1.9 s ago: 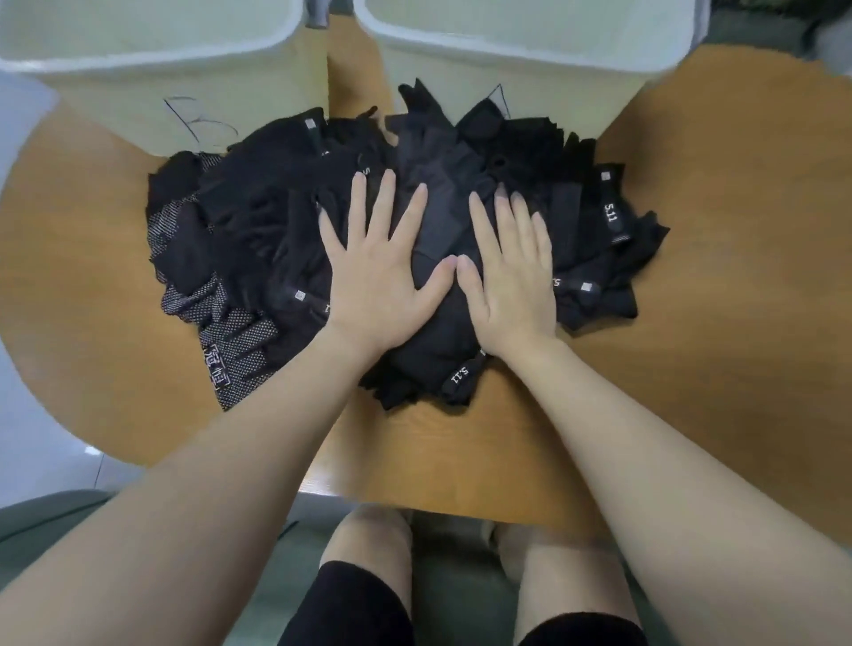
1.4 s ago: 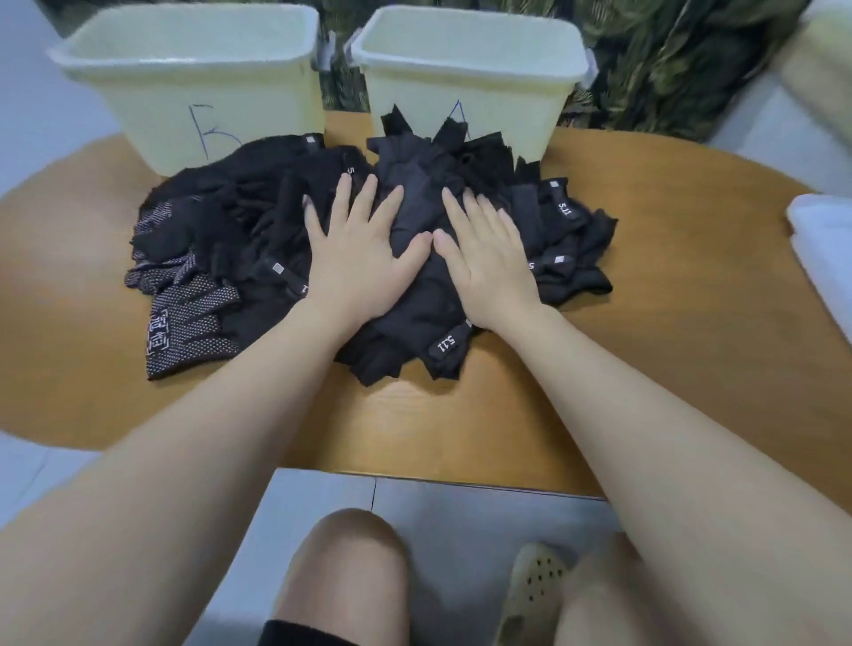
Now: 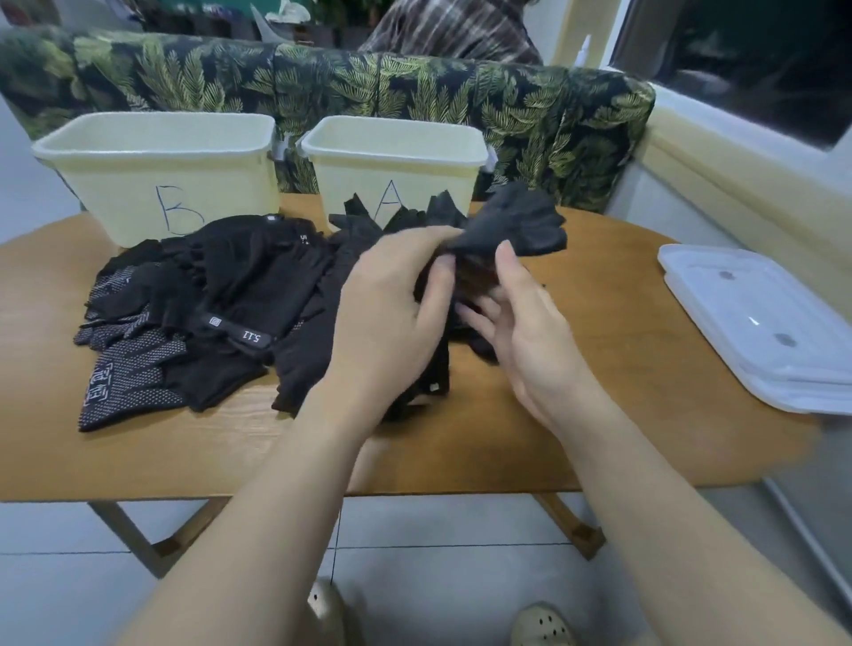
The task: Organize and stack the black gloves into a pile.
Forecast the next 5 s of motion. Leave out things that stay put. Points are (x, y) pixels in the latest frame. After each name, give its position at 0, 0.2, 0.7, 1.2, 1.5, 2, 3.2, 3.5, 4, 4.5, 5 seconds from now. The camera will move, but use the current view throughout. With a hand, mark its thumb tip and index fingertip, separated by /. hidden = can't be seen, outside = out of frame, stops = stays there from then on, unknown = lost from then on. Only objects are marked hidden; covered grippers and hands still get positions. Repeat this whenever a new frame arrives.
black fingerless glove: (503, 233) (572, 279) (562, 326) (548, 397) (567, 410) (577, 430) stops
black fingerless glove: (373, 374) (373, 374) (373, 374) (373, 374) (373, 374) (373, 374) (426, 342) (439, 336) (469, 324) (500, 327) (576, 313)
left hand: (440, 254)/(457, 234) (534, 355)/(539, 302) (466, 369)/(464, 327) (477, 353)/(489, 314) (549, 432)/(544, 386) (539, 438)/(526, 362) (409, 318)/(410, 320) (419, 309)/(424, 301) (450, 347)/(461, 329) (478, 329)/(500, 303) (602, 391)/(601, 334)
right hand: (487, 250)/(456, 252) (564, 280)/(546, 265) (591, 307)/(574, 293) (561, 365)/(545, 349) (585, 365)/(594, 326) (537, 421)/(521, 370) (468, 368)/(471, 333) (488, 350)/(474, 331) (518, 327)/(517, 316) (580, 317)/(578, 317) (591, 315)/(552, 334)

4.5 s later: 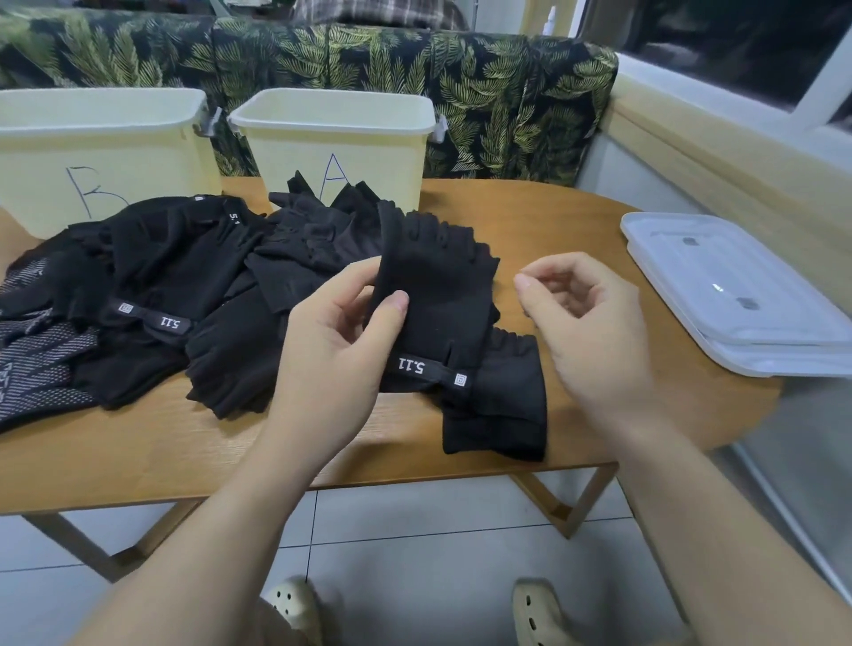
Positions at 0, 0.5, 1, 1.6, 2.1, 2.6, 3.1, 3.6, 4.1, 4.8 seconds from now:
black fingerless glove: (437, 300) (521, 278) (567, 312) (621, 352) (618, 366) (613, 346) stops
black fingerless glove: (326, 233) (326, 233) (326, 233) (326, 233) (326, 233) (326, 233) (326, 233) (326, 233) (351, 252) (379, 266)
left hand: (401, 301)/(422, 269) (535, 360)/(537, 299) (507, 316)/(496, 293) (557, 340)/(549, 310) (565, 391)/(545, 345) (523, 380)/(500, 334) (478, 367)/(460, 329) (362, 286)/(357, 238) (357, 284)/(352, 259) (376, 256)/(376, 273)
right hand: (518, 283)/(516, 283) (524, 279)/(487, 303) (596, 294)/(539, 285) (624, 323)/(618, 316) (634, 320)/(651, 283) (569, 350)/(559, 313) (481, 321)/(473, 295) (396, 294)/(390, 259) (386, 268)/(376, 249) (450, 273)/(428, 267)

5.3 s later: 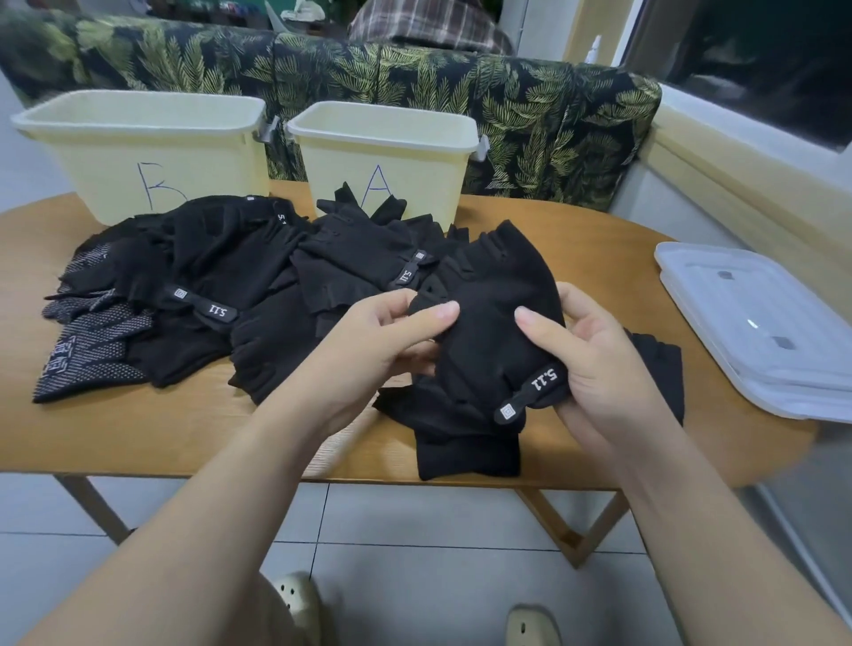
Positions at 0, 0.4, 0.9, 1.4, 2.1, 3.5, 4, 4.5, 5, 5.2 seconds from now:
black fingerless glove: (493, 324) (495, 383) (490, 366) (459, 385) (466, 398) stops
black fingerless glove: (373, 250) (373, 250) (373, 250) (373, 250) (373, 250) (373, 250) (373, 250) (373, 250) (394, 236) (448, 252)
left hand: (458, 307)/(446, 332) (452, 318)/(435, 321) (430, 340)/(430, 348) (405, 359)/(394, 362) (409, 365)/(401, 381) (463, 402)/(443, 342) (379, 302)/(369, 284) (361, 293)/(355, 257) (374, 264)/(364, 220) (409, 257)/(397, 223)
right hand: (521, 315)/(506, 297) (509, 345)/(480, 334) (508, 344)/(492, 326) (498, 369)/(489, 365) (508, 381)/(503, 377) (480, 409)/(468, 353) (453, 342)/(441, 321) (392, 293)/(383, 259) (420, 217)/(410, 228) (490, 217)/(471, 232)

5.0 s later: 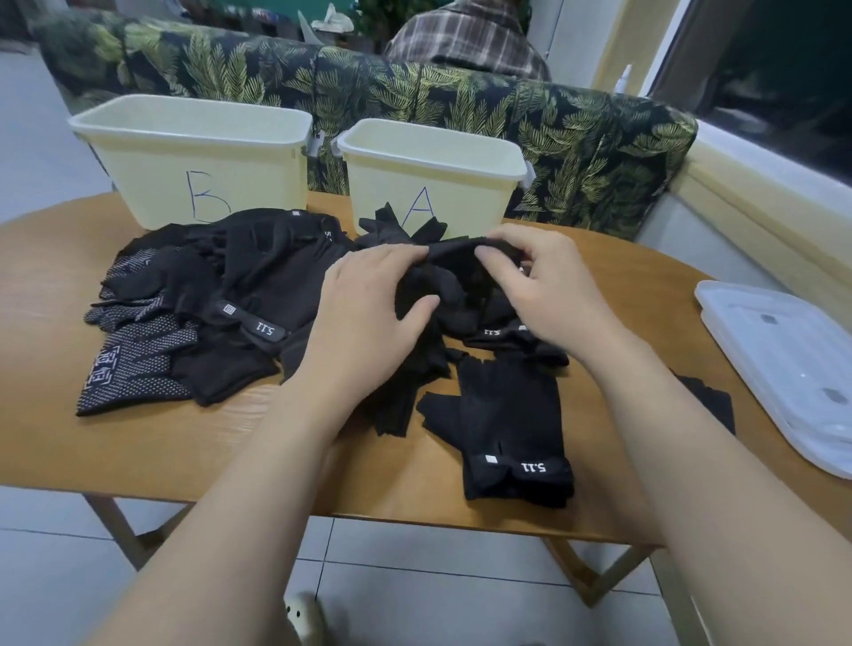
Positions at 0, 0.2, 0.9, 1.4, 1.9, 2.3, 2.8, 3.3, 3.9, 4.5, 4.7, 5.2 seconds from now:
black fingerless glove: (453, 266) (517, 291) (548, 366) (546, 351) (635, 377) (621, 392) (661, 361) (647, 395) (659, 421) (673, 417) (685, 417) (685, 417)
left hand: (433, 295)/(424, 249) (479, 294)/(466, 257) (526, 314)/(527, 332) (539, 312)/(550, 308) (546, 311)/(568, 304) (618, 357)/(606, 353) (653, 384)/(671, 406) (646, 473)/(650, 447) (653, 527)/(651, 477) (519, 387)/(505, 370) (513, 396)/(490, 367) (512, 427)/(489, 352)
right hand: (484, 250)/(472, 260) (569, 260)/(545, 274) (611, 369)/(595, 356) (551, 442)/(586, 346) (651, 390)/(640, 361) (658, 380)/(645, 366) (646, 394)/(644, 351) (670, 377)/(651, 400) (682, 398)/(682, 414) (615, 393)/(613, 388) (541, 391)/(552, 389) (523, 402)/(544, 400)

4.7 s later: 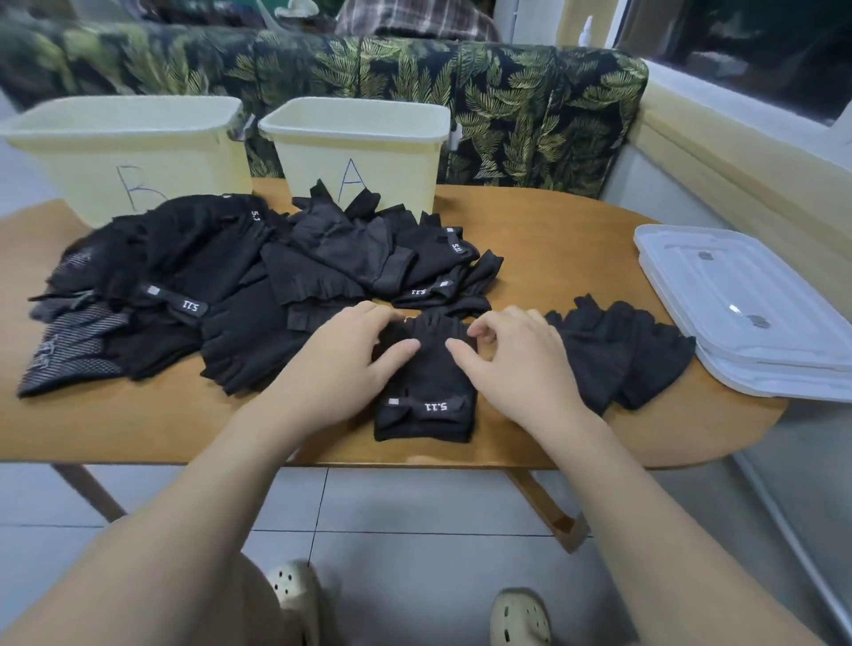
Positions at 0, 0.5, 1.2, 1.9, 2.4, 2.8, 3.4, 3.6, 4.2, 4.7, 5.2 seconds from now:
black fingerless glove: (423, 430) (419, 431) (455, 428) hidden hidden hidden hidden hidden hidden hidden hidden
black fingerless glove: (426, 370) (422, 369) (452, 350) (565, 219) (561, 253) (554, 265) stops
black fingerless glove: (346, 246) (346, 246) (346, 246) (346, 246) (346, 246) (346, 246) (346, 246) (346, 246) (346, 246) (353, 246) (408, 280)
left hand: (416, 342)/(404, 321) (424, 374)/(407, 308) (417, 329)/(428, 322) (544, 191)/(527, 200) (548, 223)/(522, 225) (576, 251)/(574, 226) (547, 258)/(544, 231) (468, 305)/(478, 280) (349, 306)/(351, 279) (341, 306)/(346, 288) (391, 291)/(367, 229)
right hand: (447, 337)/(466, 337) (436, 351)/(457, 347) (476, 313)/(483, 302) (567, 251)/(588, 220) (595, 257)/(618, 230) (588, 257)/(590, 235) (615, 243)/(601, 227) (542, 264)/(530, 241) (386, 289)/(379, 246) (385, 290)/(374, 275) (445, 277)/(425, 288)

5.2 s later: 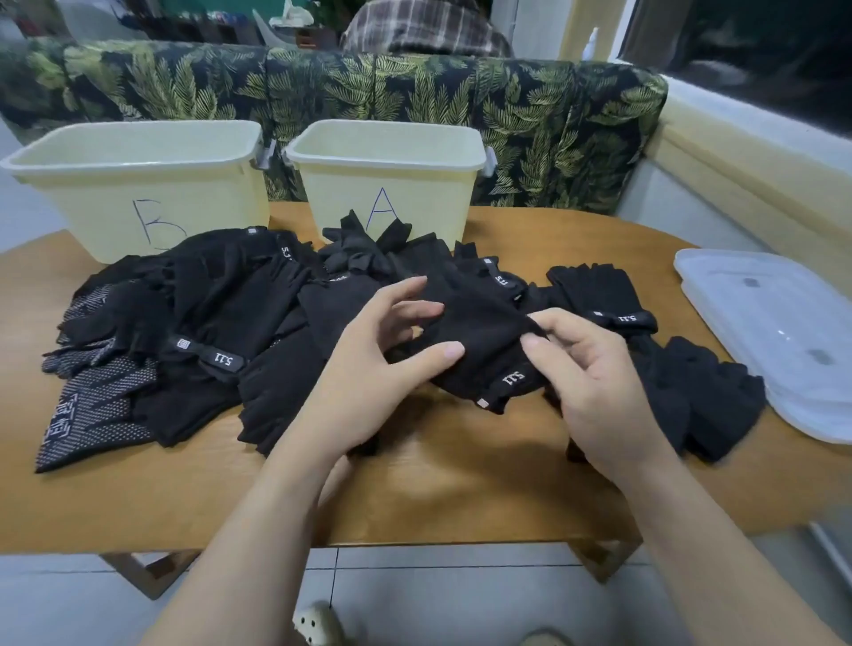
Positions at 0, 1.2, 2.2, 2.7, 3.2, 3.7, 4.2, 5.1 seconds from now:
black fingerless glove: (473, 333) (646, 372) (626, 399) (585, 416) (577, 415) (567, 404) (578, 426) (577, 431)
left hand: (464, 353)/(426, 278) (609, 358)/(602, 364) (588, 386)/(561, 386) (551, 423)/(507, 419) (545, 414)/(515, 414) (519, 442)/(523, 423) (516, 442)/(518, 422) (516, 424)/(511, 430)
right hand: (524, 337)/(503, 349) (678, 357)/(660, 334) (669, 399)/(683, 386) (633, 395)/(647, 391) (625, 439)/(617, 418) (631, 444)/(623, 426) (613, 488)/(619, 474) (627, 409)/(642, 434)

